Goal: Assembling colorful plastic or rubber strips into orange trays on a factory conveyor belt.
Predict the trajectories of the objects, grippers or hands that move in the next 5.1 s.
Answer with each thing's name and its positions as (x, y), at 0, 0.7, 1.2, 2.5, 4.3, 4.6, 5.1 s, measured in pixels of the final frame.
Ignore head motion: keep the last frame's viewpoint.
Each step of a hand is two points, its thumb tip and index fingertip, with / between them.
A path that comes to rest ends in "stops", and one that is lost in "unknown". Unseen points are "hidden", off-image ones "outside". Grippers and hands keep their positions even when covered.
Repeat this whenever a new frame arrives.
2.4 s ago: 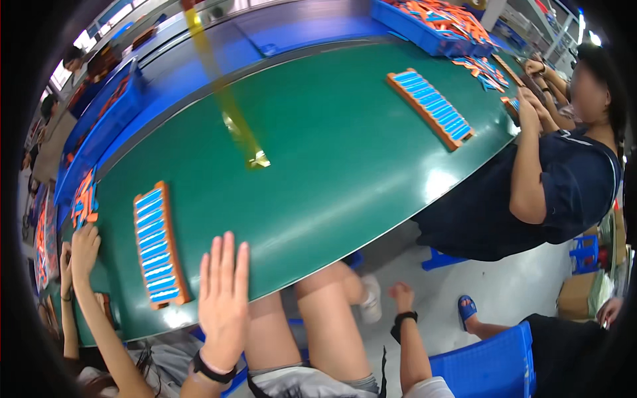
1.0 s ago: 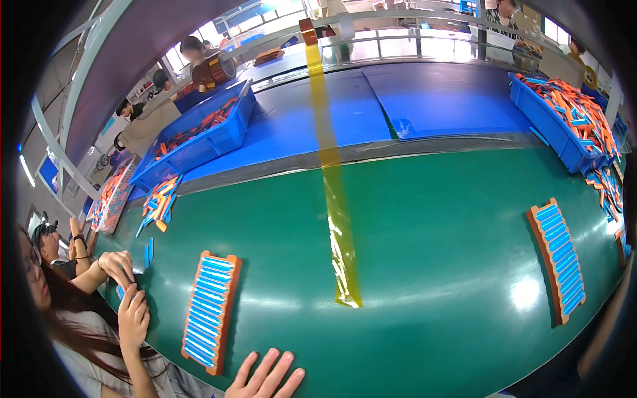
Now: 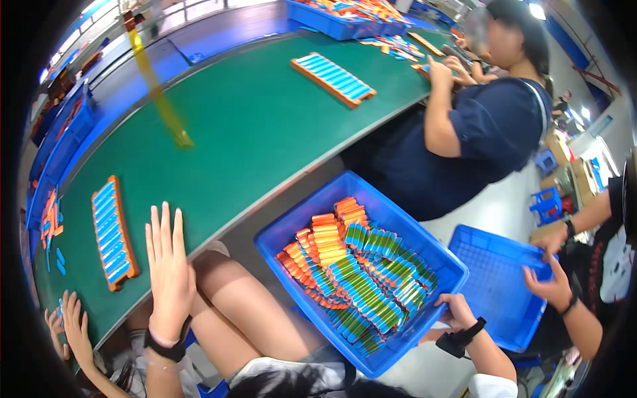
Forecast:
blue bin full of taped strips: (360, 271) (444, 331) (559, 364) hidden hidden hidden hidden
left hand: (172, 264)/(176, 210) (414, 366)/(414, 335) (437, 299)/(423, 265) (236, 296)/(233, 276) (182, 385)/(178, 384) (156, 384)/(153, 385) (266, 332)/(263, 320)
right hand: (436, 302)/(433, 301) outside outside (298, 224)/(299, 225) (273, 222)/(275, 224) (254, 190)/(257, 192) (325, 253)/(327, 251)

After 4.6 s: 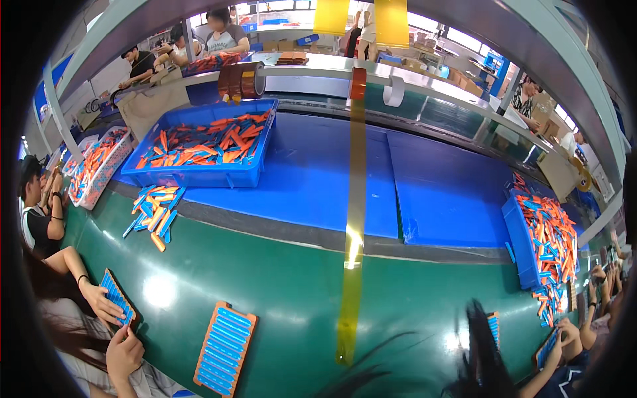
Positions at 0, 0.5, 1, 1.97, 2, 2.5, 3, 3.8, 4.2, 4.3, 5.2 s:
yellow tape strip: (354, 224) (354, 224) (354, 224) (369, 246) (369, 242) (378, 229) (369, 213) (311, 222) (326, 238) (329, 237) (370, 246)
orange grooved tray: (492, 330) (492, 330) (492, 330) (492, 330) (492, 330) (492, 330) (492, 330) (456, 352) (378, 380) (358, 377) outside
left hand: (137, 346)/(134, 344) outside/(265, 397) outside/(265, 396) outside/(218, 382) (244, 397)/(214, 376) outside/(240, 385) (356, 354)/(370, 342) (302, 338)/(308, 332) (316, 347)/(318, 349) (320, 352)/(324, 351) (352, 391)/(352, 387)
right hand: (353, 322)/(353, 321) outside/(358, 397) outside (360, 343)/(379, 325) (357, 334)/(378, 320) (368, 332)/(369, 333) (364, 355)/(371, 331) (446, 391)/(482, 361) outside/(410, 392) outside/(390, 391) (357, 375)/(357, 372)

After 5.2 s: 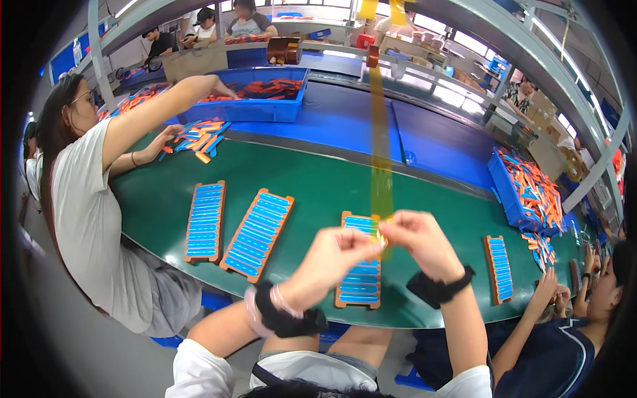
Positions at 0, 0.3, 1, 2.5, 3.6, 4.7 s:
yellow tape strip: (380, 159) (383, 200) (380, 228) (378, 229) (374, 231) (372, 183)
orange grooved tray: (359, 267) (359, 267) (360, 274) (361, 283) stops
left hand: (378, 250)/(376, 253) (367, 336)/(363, 338) (339, 330)/(335, 298) (333, 352)/(347, 347) (339, 349)/(350, 336) (372, 193)/(355, 193)
right hand: (382, 231)/(380, 236) (374, 321)/(373, 320) (372, 325)/(375, 314) (366, 320)/(373, 309) (366, 332)/(374, 309) (363, 330)/(371, 305)

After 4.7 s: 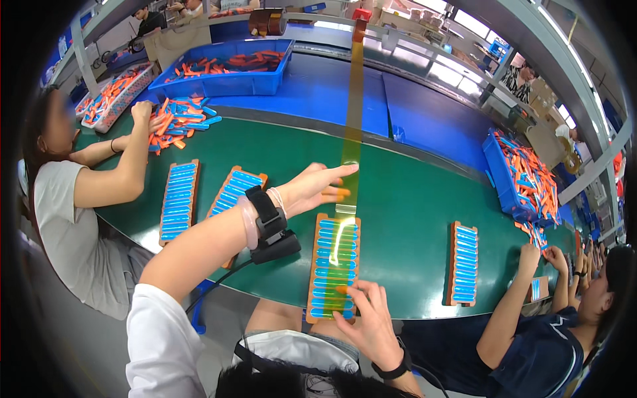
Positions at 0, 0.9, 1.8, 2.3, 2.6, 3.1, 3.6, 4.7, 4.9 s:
yellow tape strip: (351, 159) (361, 158) (359, 157) (357, 131) (353, 115) (314, 94) (333, 83) (321, 114) (313, 105)
orange grooved tray: (334, 269) (334, 269) (334, 269) (334, 269) (334, 269) (324, 261) (409, 174) (469, 193) (469, 193)
orange grooved tray: (463, 264) (463, 264) (463, 264) (463, 264) (463, 264) (463, 264) (463, 264) (419, 274) (351, 251)
taped chain of blue and orange strips: hidden hidden hidden (339, 267) (344, 238) (236, 233) (245, 243) (275, 241) (254, 243)
left hand: (352, 170)/(335, 169) (368, 175)/(372, 185) (361, 187)/(365, 195) (360, 167)/(366, 176) (346, 186)/(359, 197) (241, 177)/(252, 186) (256, 182)/(264, 195) (279, 192)/(283, 195) (262, 182)/(264, 182)
right hand: (339, 315)/(347, 289) (341, 291)/(377, 253) (342, 231)/(366, 223) (349, 222)/(356, 222) (365, 198)/(363, 198) (297, 253)/(304, 193) (381, 186)/(383, 167) (388, 316)/(446, 294) (322, 297)/(380, 267)

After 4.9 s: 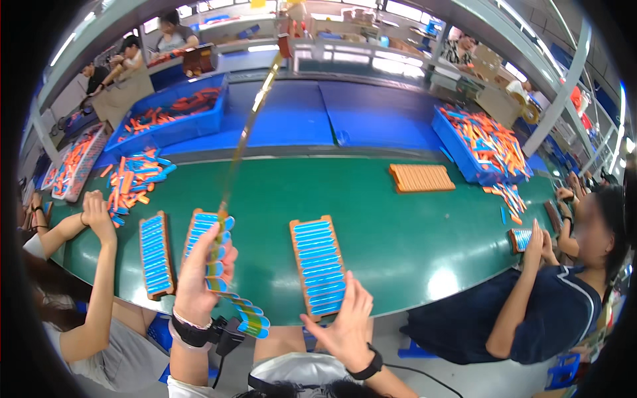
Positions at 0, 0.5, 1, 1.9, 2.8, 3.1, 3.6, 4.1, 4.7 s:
yellow tape strip: (244, 139) (274, 139) (304, 194) (308, 218) (303, 213) (301, 210) (295, 190) (301, 176) (301, 169)
orange grooved tray: (320, 267) (295, 289) (295, 289) (314, 288) stops
taped chain of blue and orange strips: (223, 284) (285, 263) (332, 359) (330, 346) (324, 329) (311, 301) (311, 301) (311, 301) (309, 293)
left hand: (216, 225)/(218, 225) (277, 229)/(279, 238) (324, 357)/(326, 355) (310, 356)/(296, 318) (304, 349)/(326, 341) (310, 351)/(321, 347) (303, 193)/(286, 193) (308, 195)/(314, 198) (306, 181)/(322, 195)
right hand: (306, 317)/(352, 275) (288, 234)/(289, 239) (336, 355)/(335, 352) (339, 342)/(355, 333) (363, 335)/(378, 327) (325, 320)/(346, 308) (319, 319)/(339, 307) (314, 274)/(328, 262) (333, 223)/(344, 207)

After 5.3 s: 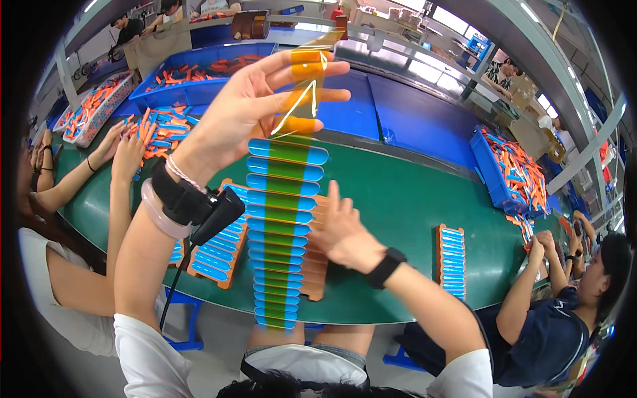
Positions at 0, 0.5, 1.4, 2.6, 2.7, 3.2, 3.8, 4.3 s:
yellow tape strip: (311, 85) (323, 64) (355, 83) (376, 149) (370, 155) (357, 177) (359, 184) (346, 190)
orange grooved tray: (315, 254) (376, 189) (459, 192) stops
orange grooved tray: (219, 244) (219, 244) (219, 244) (299, 260) (294, 262) (311, 262) (313, 259) (307, 259)
taped chain of blue and orange strips: (281, 231) (338, 229) (340, 239) (344, 283) (346, 292) (348, 347) (346, 343) (331, 345)
left hand: (308, 88)/(328, 55) (313, 105)/(324, 69) (330, 137)/(358, 115) (325, 312)/(258, 277) (322, 314)/(253, 277) (293, 251)/(327, 208) (288, 242)/(323, 210) (301, 314)/(281, 262)
right hand: (293, 226)/(337, 184) (363, 208)/(342, 172) (390, 178)/(373, 173) (413, 260)/(409, 256) (403, 291)/(401, 282) (363, 345)/(362, 343) (365, 342)/(361, 337) (344, 352)/(339, 341)

